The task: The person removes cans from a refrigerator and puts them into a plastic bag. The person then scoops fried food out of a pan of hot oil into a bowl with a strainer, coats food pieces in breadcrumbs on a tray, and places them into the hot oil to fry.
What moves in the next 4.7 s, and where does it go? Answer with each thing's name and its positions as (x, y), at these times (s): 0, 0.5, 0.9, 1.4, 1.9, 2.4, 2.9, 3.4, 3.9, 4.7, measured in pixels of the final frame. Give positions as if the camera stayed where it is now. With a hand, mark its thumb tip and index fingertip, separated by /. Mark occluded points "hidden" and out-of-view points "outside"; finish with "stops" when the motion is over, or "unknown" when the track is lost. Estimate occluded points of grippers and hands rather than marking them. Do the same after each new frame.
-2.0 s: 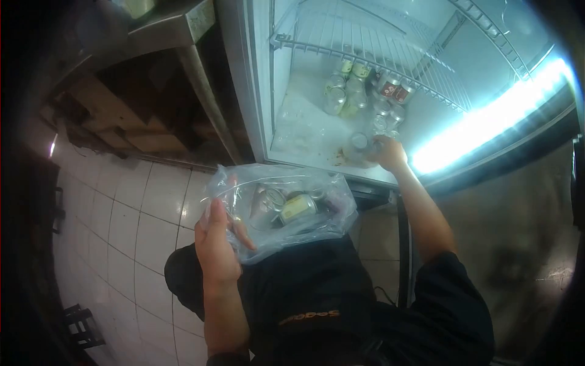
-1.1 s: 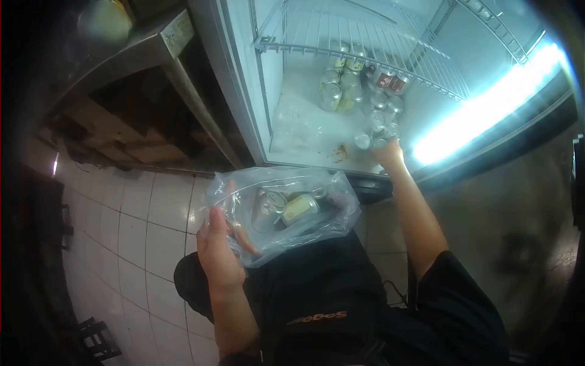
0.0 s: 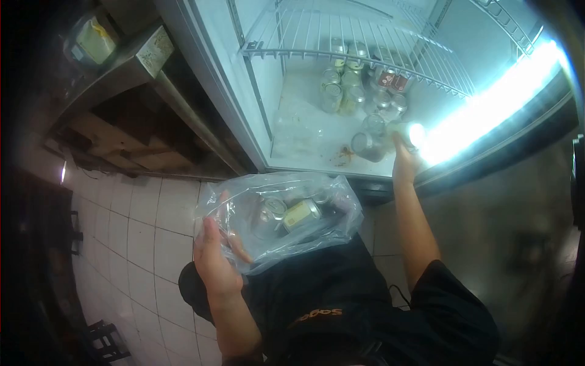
clear plastic bag of cans: (282, 220) (281, 217) (276, 216) (278, 219) (273, 222) (273, 221) (270, 223) (261, 221) (275, 220) (280, 218)
silver drink can with yellow label: (408, 136) (322, 197) (257, 226) (271, 231) (271, 231) (271, 231) (271, 231) hidden hidden hidden
silver drink can with yellow label: (366, 145) (366, 145) (366, 145) (366, 145) (379, 161) (380, 141) (369, 89) (263, 234) stops
clear plastic can-pack wrapper: (378, 131) (378, 131) (378, 131) (378, 131) (378, 131) (372, 138) (362, 125) (362, 125) (362, 125) (377, 145)
right hand: (392, 137)/(412, 128) (329, 208)/(317, 164) (270, 230)/(260, 200) (367, 157)/(366, 151) (376, 178)/(389, 148) (373, 159)/(391, 121) (358, 105)/(389, 77) (280, 245)/(261, 209) (382, 127)/(377, 125) (375, 142)/(388, 124)

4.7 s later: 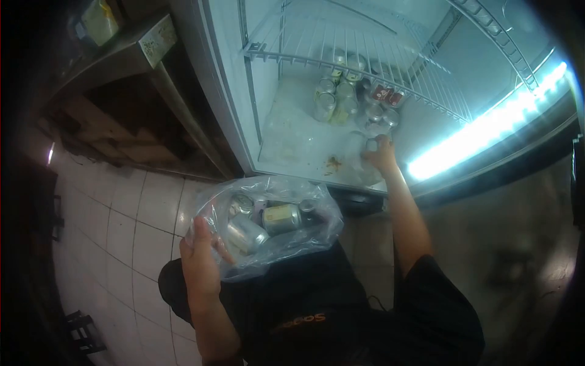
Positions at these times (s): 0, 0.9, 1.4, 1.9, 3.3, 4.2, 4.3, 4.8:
clear plastic bag of cans: (268, 224) (257, 232) (260, 227) (260, 227) (262, 224) (258, 226) (258, 225) (262, 222)
silver drink can with yellow label: (372, 146) (375, 144) (374, 142) (367, 143) (348, 139) (353, 132) (354, 127) (356, 117)
clear plastic can-pack wrapper: (366, 157) (362, 137) (361, 130) (351, 133) (335, 147) (338, 135) (339, 134) (338, 126)
right hand: (364, 154)/(379, 137) (365, 140)/(370, 128) (371, 129)/(364, 127) (363, 129)/(359, 125) (347, 151)/(349, 129) (351, 142)/(356, 114) (348, 140)/(351, 113) (349, 125)/(358, 102)

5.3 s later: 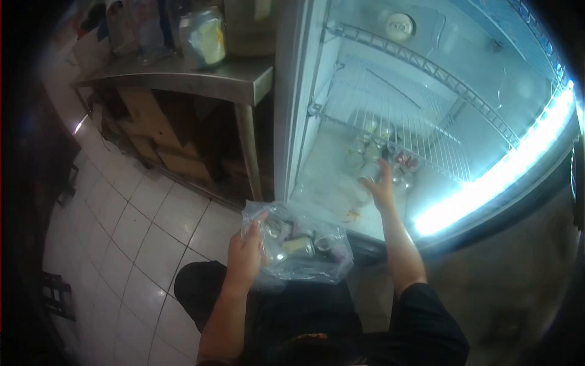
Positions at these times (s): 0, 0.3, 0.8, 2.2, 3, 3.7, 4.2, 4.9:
silver drink can with yellow label: (371, 173) (376, 171) (281, 239) hidden hidden hidden hidden hidden
silver drink can with yellow label: hidden hidden hidden (353, 195) (353, 197) (377, 205) (363, 218) (373, 230)
clear plastic can-pack wrapper: (362, 183) (363, 192) (368, 191) (363, 202) (364, 206) (383, 212) (370, 212) (385, 195)
right hand: (367, 179)/(383, 162) (376, 174)/(389, 160) (296, 244)/(284, 223) (353, 201)/(357, 185) (362, 196)/(370, 182) (389, 185)/(391, 187) (378, 210)/(386, 209) (400, 179)/(404, 176)

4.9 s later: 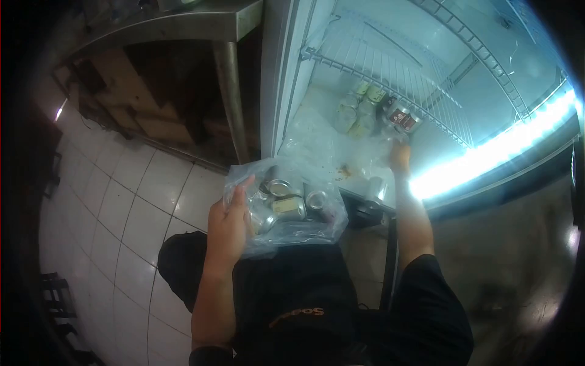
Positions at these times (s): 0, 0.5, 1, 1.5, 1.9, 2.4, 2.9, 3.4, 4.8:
clear plastic bag of cans: (286, 203) (291, 208) (288, 204) (283, 205) (291, 208) (279, 209) (286, 207) (248, 258) hidden
silver drink can with yellow label: (377, 189) (383, 207) (380, 211) (345, 198) (290, 197) (292, 208) (292, 208) hidden hidden
left hand: (239, 186)/(252, 180) (239, 184)/(251, 183) (238, 181)/(250, 179) (242, 183)/(255, 181) (238, 187)/(248, 183) (233, 186)/(245, 181) (208, 188)/(226, 180) (341, 302)/(307, 251) unknown
right hand: (396, 138)/(399, 136) (370, 195)/(375, 192) (368, 217)/(382, 209) (323, 229)/(332, 199) (269, 208)/(274, 176) (342, 210)/(345, 208) (373, 184)/(374, 186) (305, 213)/(303, 215) unknown

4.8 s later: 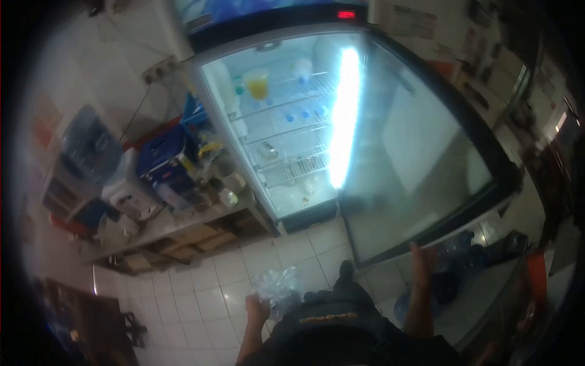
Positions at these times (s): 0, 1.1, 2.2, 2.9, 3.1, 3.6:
clear plastic bag of cans: (278, 290) hidden (436, 86) (420, 90) stops
left hand: (269, 296)/(268, 295) (399, 210)/(397, 203) (435, 73)/(432, 71) (415, 81)/(408, 82) (414, 83)/(400, 77) (415, 52)/(411, 50)
right hand: (413, 244)/(427, 232) (438, 230)/(439, 224) (474, 206)/(471, 212) (475, 179)/(473, 184) (476, 178)/(474, 184) (475, 187)/(473, 190)

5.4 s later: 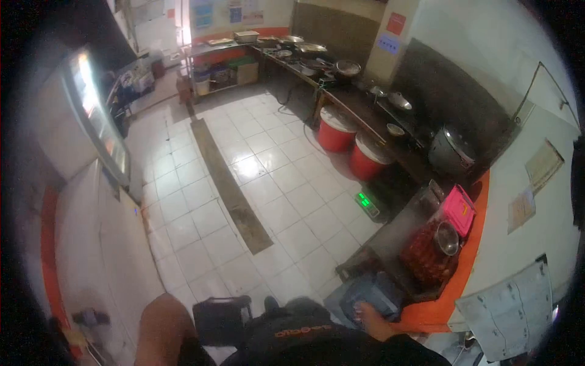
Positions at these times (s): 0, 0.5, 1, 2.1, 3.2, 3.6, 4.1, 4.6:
long-handled mesh strainer: hidden (284, 54) (284, 54) (284, 54) (307, 35) (325, 47) (312, 52) (309, 50)

